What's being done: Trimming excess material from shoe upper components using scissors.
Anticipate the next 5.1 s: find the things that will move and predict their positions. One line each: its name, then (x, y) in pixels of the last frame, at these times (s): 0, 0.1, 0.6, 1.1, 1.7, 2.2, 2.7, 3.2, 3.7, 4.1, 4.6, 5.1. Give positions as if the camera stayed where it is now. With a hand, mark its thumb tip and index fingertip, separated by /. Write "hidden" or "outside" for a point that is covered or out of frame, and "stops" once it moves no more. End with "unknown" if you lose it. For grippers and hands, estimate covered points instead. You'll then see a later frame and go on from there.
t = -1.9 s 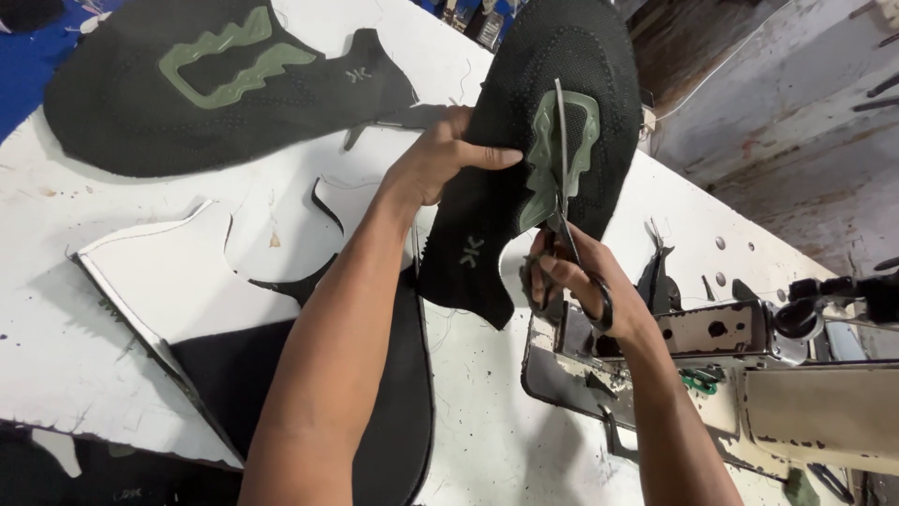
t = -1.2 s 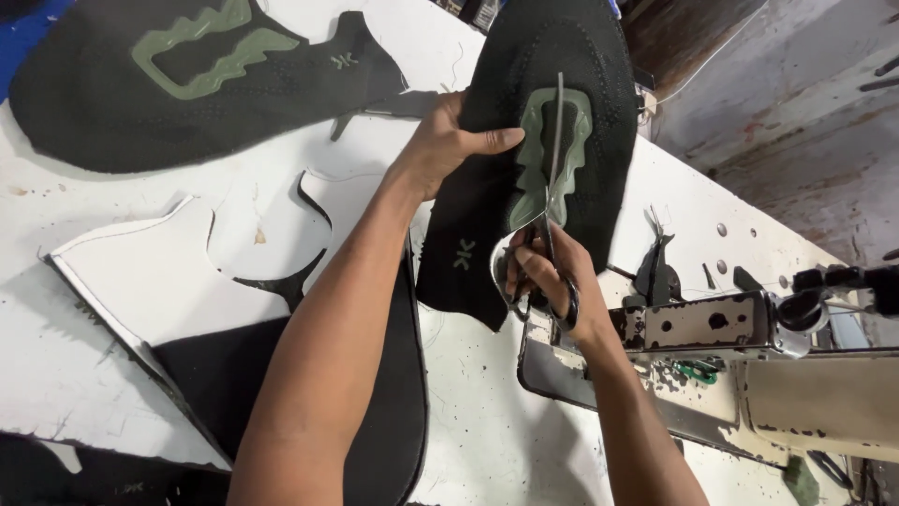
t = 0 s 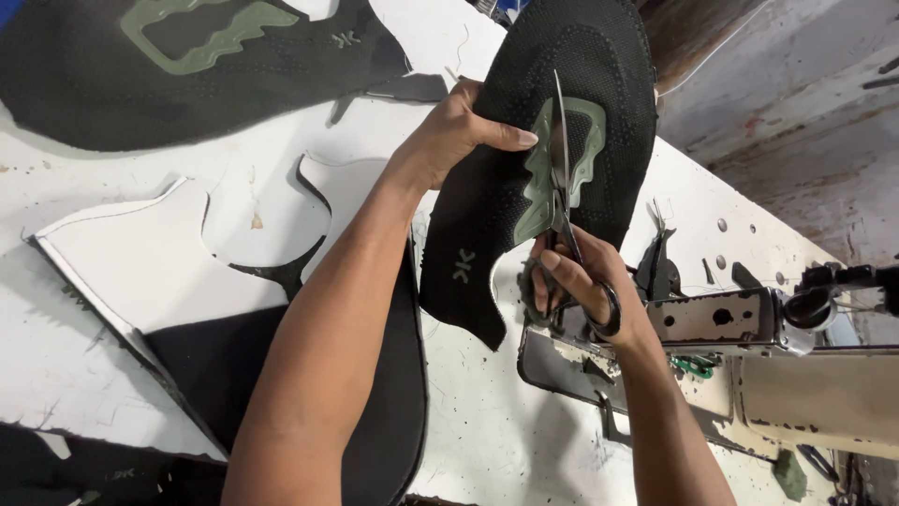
black knit shoe upper with green eyelet trim: (541, 169) (538, 171) (546, 167) (539, 164) (543, 179) (540, 166) (543, 174) (546, 177) (583, 188) (604, 174) (616, 182) (617, 176)
large metal scissors with black handles: (563, 222) (561, 221) (563, 222) (559, 219) (568, 216) (561, 192) (562, 182) (551, 178) (547, 165) (556, 163) (568, 193) (563, 188)
left hand: (522, 145)/(505, 90) (522, 145)/(506, 94) (533, 144)/(532, 114) (527, 135)/(531, 112) (535, 147)/(535, 110) (526, 132)/(518, 105) (519, 128)/(523, 105) (509, 105)/(509, 65) (520, 130)/(524, 92) (528, 141)/(527, 97) (514, 128)/(513, 71) (516, 131)/(523, 84)
right hand: (545, 254)/(537, 257) (544, 252)/(538, 258) (543, 251)/(533, 248) (537, 245)/(526, 248) (547, 237)/(532, 238) (535, 216)/(524, 196) (540, 228)/(528, 194) (530, 242)/(540, 183) (519, 217)/(514, 209) (523, 207)/(514, 216) (539, 233)/(519, 235) (539, 231)/(524, 226)

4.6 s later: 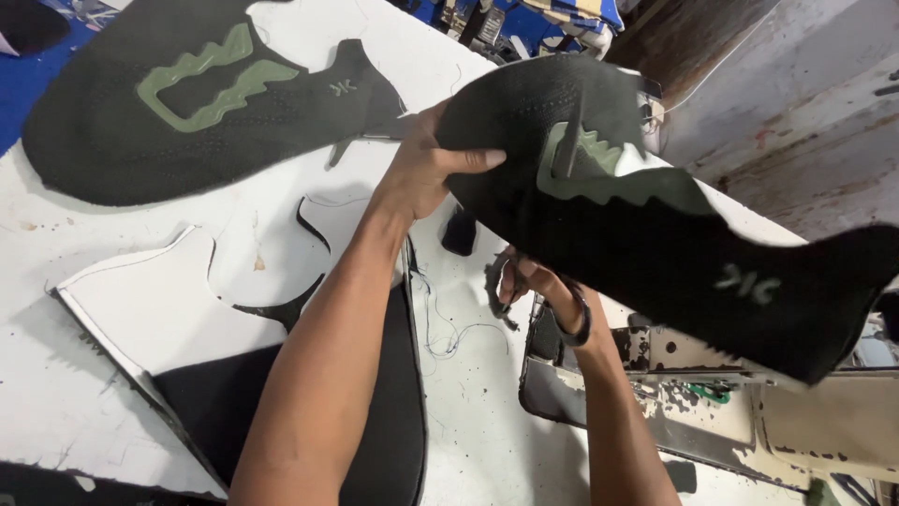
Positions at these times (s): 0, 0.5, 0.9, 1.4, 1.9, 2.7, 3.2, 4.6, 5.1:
black knit shoe upper with green eyelet trim: (604, 204) (603, 198) (593, 207) (593, 207) (580, 194) (556, 198) (532, 213) (538, 227) (538, 229)
large metal scissors with black handles: (555, 218) (551, 213) (549, 222) (549, 217) (532, 217) (527, 219) (526, 241) (517, 257) (517, 257)
left hand: (496, 157)/(494, 102) (498, 161)/(503, 114) (493, 160)/(485, 106) (499, 178)/(507, 134) (491, 159)/(499, 125) (504, 177)/(506, 151) (509, 194)/(507, 168) (504, 213)/(503, 187) (504, 214)/(506, 188)
right hand: (527, 260)/(510, 261) (529, 256)/(516, 252) (540, 289)/(535, 293) (534, 277)/(533, 285) (533, 281)/(526, 276) (528, 284)/(517, 287) (534, 271)/(518, 295) unknown

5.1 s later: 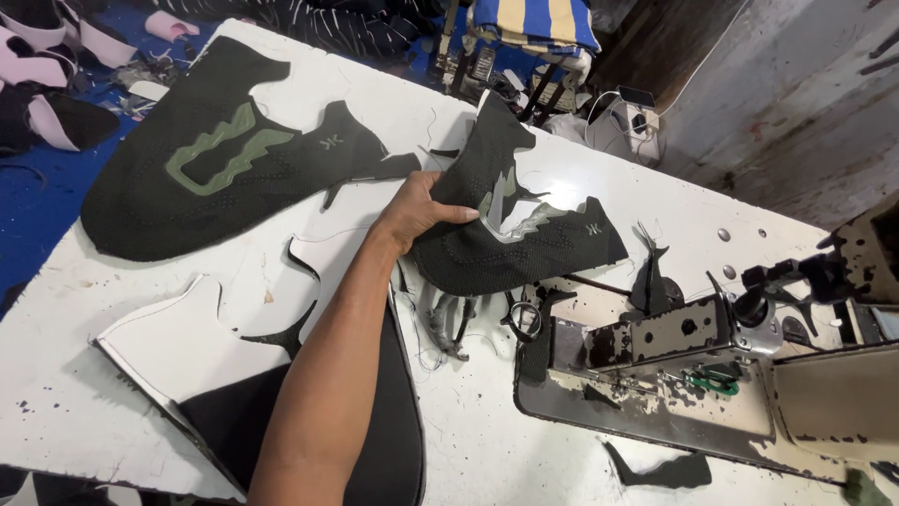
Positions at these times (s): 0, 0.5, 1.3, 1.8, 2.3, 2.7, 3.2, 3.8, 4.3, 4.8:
black knit shoe upper with green eyelet trim: (506, 228) (506, 230) (502, 224) (499, 185) (491, 172) (499, 172) (487, 181) (484, 155) (477, 170) (467, 158)
large metal scissors with black handles: (487, 256) (487, 256) (492, 254) (495, 232) (475, 217) (490, 216) (491, 214) (491, 193) (499, 204) (488, 194)
left hand: (471, 217)/(473, 195) (476, 217)/(476, 191) (475, 211)/(476, 181) (468, 194)/(470, 164) (451, 171)/(450, 134) (456, 181)/(457, 144) (458, 181)/(460, 151) (455, 171)/(456, 145) (454, 177)/(454, 141) (452, 166)/(449, 144)

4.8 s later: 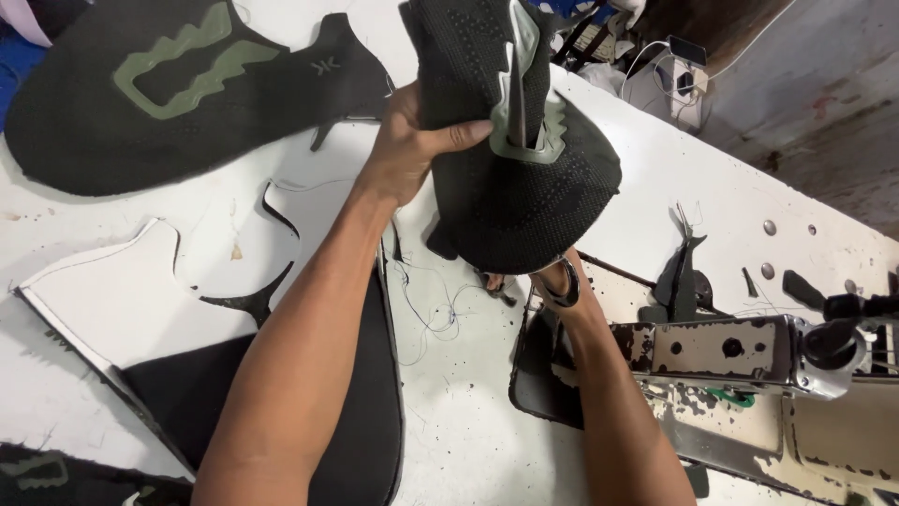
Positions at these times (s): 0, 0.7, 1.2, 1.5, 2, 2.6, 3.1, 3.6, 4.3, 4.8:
black knit shoe upper with green eyelet trim: (508, 126) (495, 112) (496, 118) (505, 124) (511, 130) (512, 134) (511, 131) (512, 146) (524, 145) (533, 143)
large metal scissors with black handles: (520, 169) (515, 162) (514, 164) (526, 167) (533, 172) (533, 178) (536, 175) (547, 188) (548, 182) (552, 180)
left hand: (488, 135)/(488, 104) (466, 115)/(462, 87) (470, 124)/(467, 92) (480, 133)/(478, 98) (483, 133)/(479, 95) (476, 122)/(474, 87) (480, 136)/(476, 98) (481, 151)/(488, 119) (487, 133)/(484, 94) (496, 135)/(492, 101)
right hand: (510, 257)/(505, 264) (489, 236)/(485, 260) (494, 247)/(486, 271) (506, 276)/(507, 272) (505, 269)/(509, 257) (522, 265)/(523, 248) (547, 286)/(546, 267) (569, 289)/(568, 264) (600, 319)/(597, 288) (630, 349)/(630, 310)

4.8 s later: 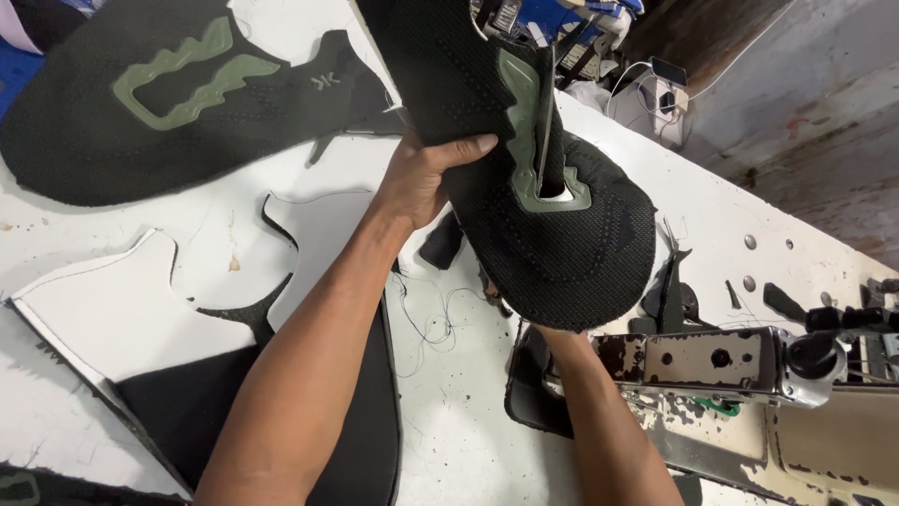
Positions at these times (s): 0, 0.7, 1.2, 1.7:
black knit shoe upper with green eyelet trim: (523, 155) (526, 176) (493, 124) (495, 181)
large metal scissors with black handles: (539, 190) (552, 185) (549, 304) (614, 333)
left hand: (488, 147)/(485, 114) (493, 155)/(500, 121) (453, 95)/(487, 84) (479, 131)/(522, 138)
right hand: (615, 351)/(614, 314) (547, 257)/(555, 219) (561, 306)/(534, 317) (615, 387)/(583, 364)

